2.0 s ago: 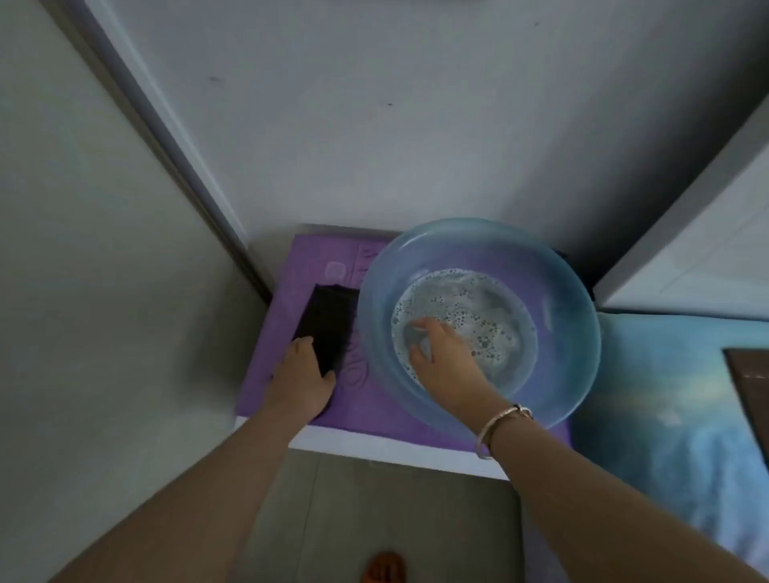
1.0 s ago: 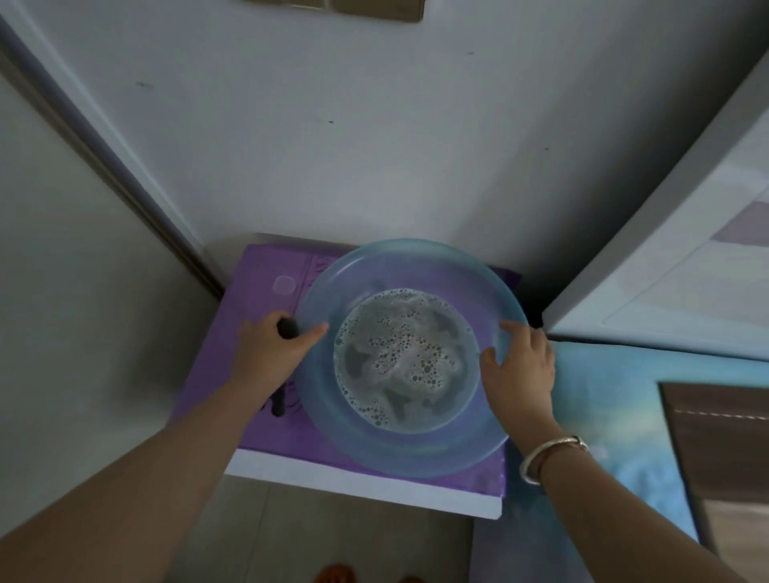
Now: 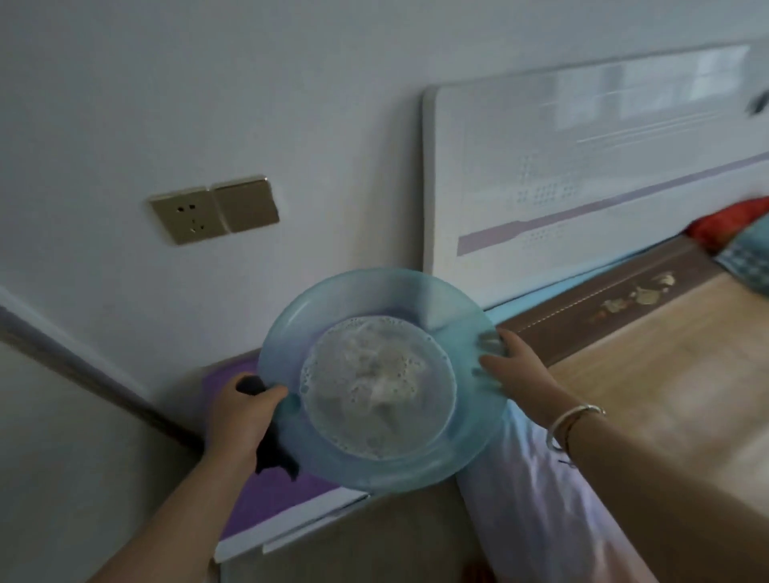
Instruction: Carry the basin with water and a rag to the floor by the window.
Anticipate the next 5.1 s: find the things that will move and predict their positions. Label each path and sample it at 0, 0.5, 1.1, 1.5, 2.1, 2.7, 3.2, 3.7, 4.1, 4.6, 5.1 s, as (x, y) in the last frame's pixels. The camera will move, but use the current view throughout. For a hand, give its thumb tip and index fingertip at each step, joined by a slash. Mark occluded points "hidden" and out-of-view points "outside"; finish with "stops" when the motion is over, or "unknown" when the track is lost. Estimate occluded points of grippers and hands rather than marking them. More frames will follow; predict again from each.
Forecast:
translucent blue plastic basin: (382, 380) (657, 426) hidden hidden hidden hidden hidden hidden hidden hidden hidden
dark gray rag: (267, 430) (436, 409) outside hidden hidden hidden hidden hidden hidden hidden hidden
left hand: (285, 387)/(273, 387) (486, 356)/(464, 352) unknown
right hand: (481, 361)/(477, 341) outside unknown

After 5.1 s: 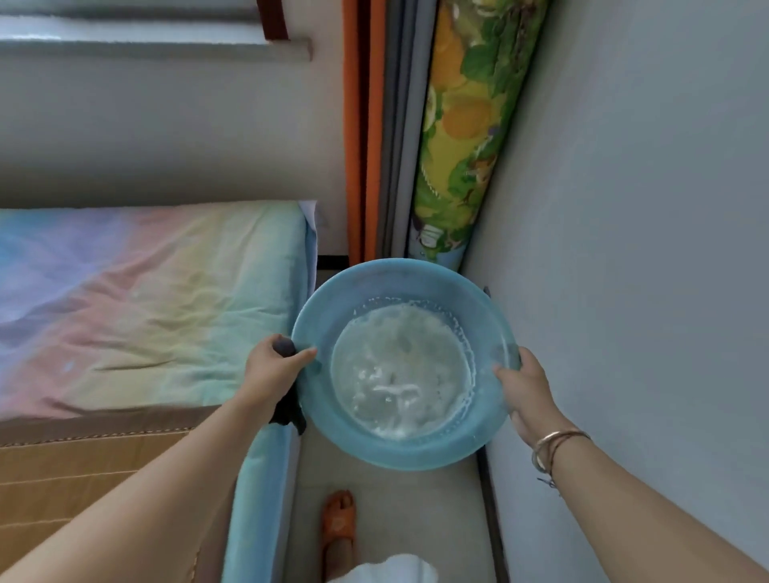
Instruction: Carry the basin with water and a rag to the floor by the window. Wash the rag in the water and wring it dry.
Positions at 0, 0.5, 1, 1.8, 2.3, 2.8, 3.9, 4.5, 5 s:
translucent blue plastic basin: (405, 363) (408, 333) (419, 341) stops
dark gray rag: (287, 397) (338, 337) (363, 346) (365, 316) (417, 327) (412, 318) (415, 339) (419, 319) (426, 315)
left hand: (315, 347)/(301, 351) (354, 314)/(345, 316) (374, 326)/(366, 329) (368, 310)/(363, 304) (413, 318)/(408, 320) (408, 312)/(401, 310) (398, 342)/(405, 339) (407, 331)/(405, 328) (412, 309)/(411, 315)
right hand: (495, 371)/(493, 351) (460, 334)/(465, 324) (465, 335)/(471, 327) (455, 321)/(463, 310) (426, 309)/(425, 309) (425, 315)/(420, 320) (431, 331)/(431, 329) (436, 295)/(429, 296) (453, 302)/(447, 309)

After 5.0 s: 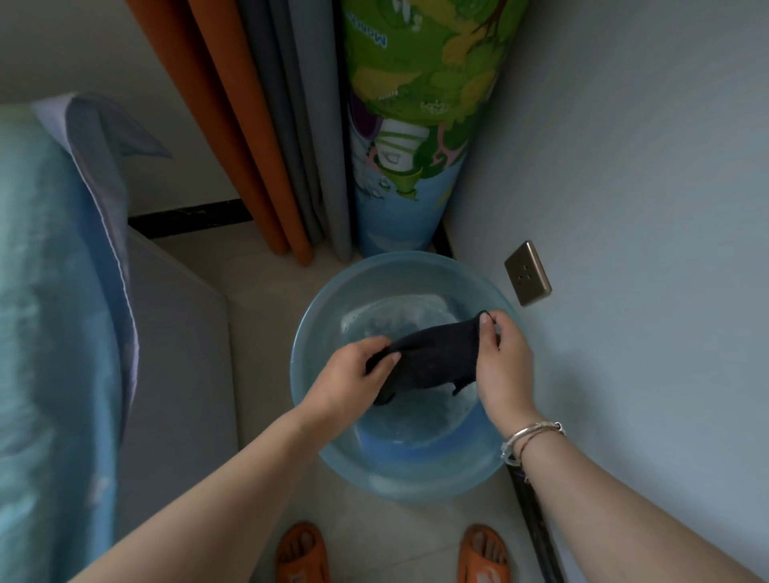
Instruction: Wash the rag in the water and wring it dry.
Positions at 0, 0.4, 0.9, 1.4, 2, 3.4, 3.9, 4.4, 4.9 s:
dark gray rag: (431, 358) (419, 374) (412, 361) (410, 388) (420, 373) (395, 363) (383, 382) (395, 365) (398, 357)
left hand: (395, 351)/(396, 366) (425, 365)/(413, 364) (398, 334)/(387, 341) (360, 389)/(365, 368) (357, 392)/(364, 359) (367, 336)/(365, 328) unknown
right hand: (488, 313)/(477, 335) (425, 345)/(426, 338) (456, 329)/(453, 313) (430, 377)/(477, 386) (473, 321)/(480, 315) (410, 328)/(423, 321) (362, 338)/(366, 370) (400, 331)/(413, 323) (391, 323)/(387, 326)

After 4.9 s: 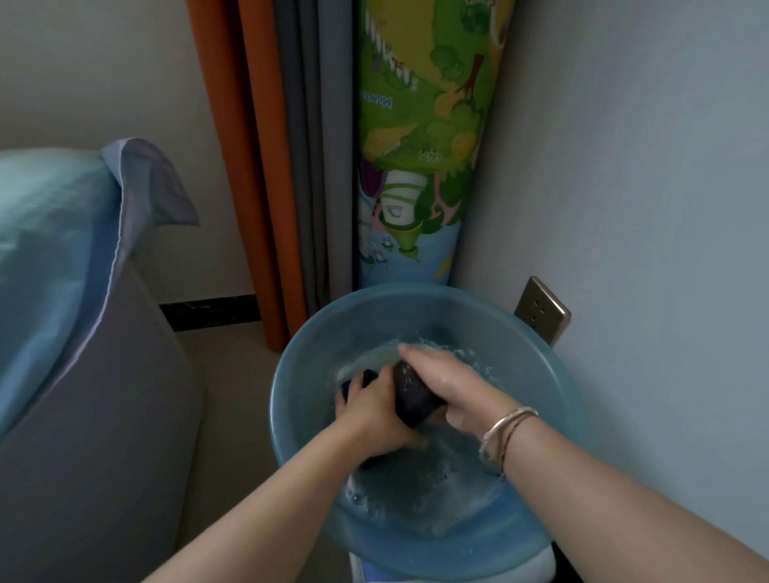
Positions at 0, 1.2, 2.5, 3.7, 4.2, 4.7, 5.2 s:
dark gray rag: (405, 396) (414, 366) (410, 367) (424, 370) (414, 387) (412, 380) (419, 366)
left hand: (433, 433)/(403, 363) (383, 328)/(384, 329) (404, 345)/(395, 359) (403, 376)/(442, 336) (399, 381)/(397, 387) (426, 408)/(419, 380) (398, 358)/(409, 338)
right hand: (397, 344)/(392, 357) (403, 334)/(393, 349) (404, 406)/(409, 401) (399, 406)/(413, 403) (412, 387)/(424, 396) (445, 394)/(437, 384) (430, 321)/(398, 365)

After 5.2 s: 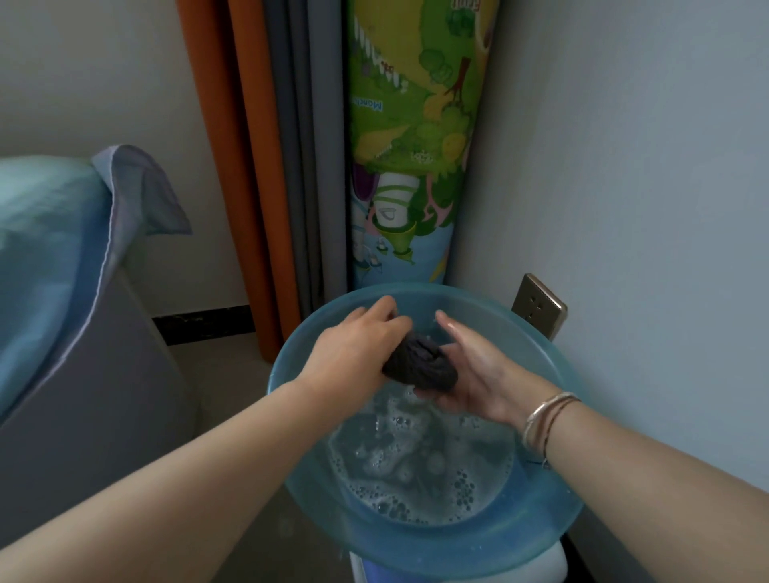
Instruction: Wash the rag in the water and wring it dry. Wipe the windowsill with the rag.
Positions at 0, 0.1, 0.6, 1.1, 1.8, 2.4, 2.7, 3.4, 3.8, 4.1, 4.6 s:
dark gray rag: (418, 363) (423, 373) (414, 393) (417, 382) (417, 371) (394, 279) (367, 119) hidden hidden hidden outside
left hand: (397, 355)/(407, 334) (399, 367)/(413, 342) (389, 376)/(392, 387) (423, 402)/(412, 409) (436, 406)/(417, 398) (386, 294)/(388, 272) (359, 110)/(364, 106) unknown
right hand: (428, 317)/(397, 363) (422, 310)/(381, 386) (406, 405)/(411, 411) (449, 382)/(443, 385) (427, 364)/(431, 362) (374, 315)/(398, 279) (340, 164)/(370, 130) unknown

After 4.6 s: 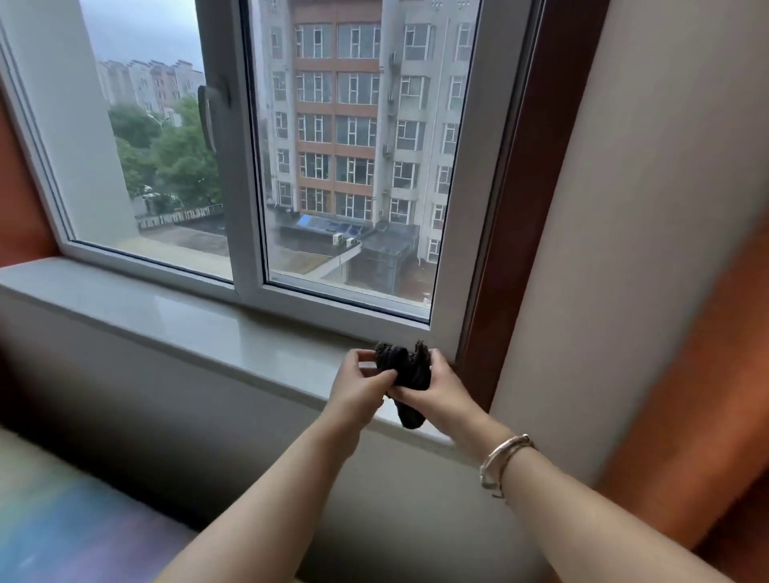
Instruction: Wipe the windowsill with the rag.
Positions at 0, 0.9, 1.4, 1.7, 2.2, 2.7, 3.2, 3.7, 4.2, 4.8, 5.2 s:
dark gray rag: (406, 377) (378, 335) (377, 349) (370, 346) (363, 354) (363, 351) (350, 357) (343, 323) (344, 361) (347, 369) (402, 401)
left hand: (393, 375)/(388, 359) (363, 311)/(363, 316) (362, 323)/(363, 322) (351, 317)/(359, 312) (377, 333)/(367, 317) (322, 316)/(327, 323) (312, 328)/(304, 321) (294, 312)/(306, 297) (293, 343)/(288, 346) (368, 358)/(337, 343) (402, 395)/(404, 359)
right hand: (383, 391)/(406, 367) (392, 327)/(392, 332) (381, 322)/(378, 336) (394, 340)/(391, 344) (359, 353)/(365, 363) (411, 321)/(417, 317) (383, 340)/(382, 336) (390, 308)/(390, 308) (391, 359)/(389, 364) (401, 346)/(394, 339) (424, 348)/(420, 340)

